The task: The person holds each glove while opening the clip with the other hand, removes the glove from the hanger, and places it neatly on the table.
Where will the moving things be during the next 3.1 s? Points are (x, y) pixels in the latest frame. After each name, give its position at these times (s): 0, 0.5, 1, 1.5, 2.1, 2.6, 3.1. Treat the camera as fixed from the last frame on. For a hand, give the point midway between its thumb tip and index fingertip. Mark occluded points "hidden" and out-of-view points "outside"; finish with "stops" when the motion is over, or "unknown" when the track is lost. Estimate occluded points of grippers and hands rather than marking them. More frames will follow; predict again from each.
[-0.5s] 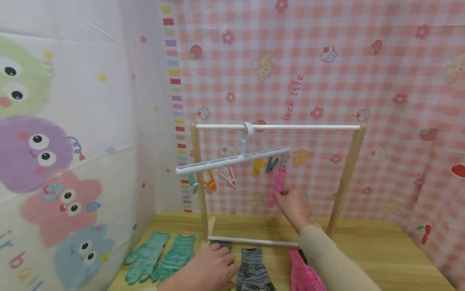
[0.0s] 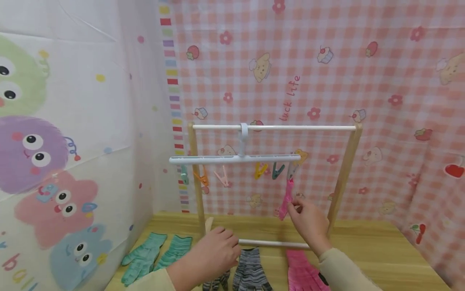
pink knit glove: (286, 200) (299, 218) (301, 222) (302, 227) (321, 257) (332, 264) hidden
left hand: (237, 254) (293, 184) (297, 178) (294, 181) (296, 180) (307, 179) unknown
right hand: (284, 201) (298, 217) (301, 224) (304, 228) (316, 245) (332, 255) unknown

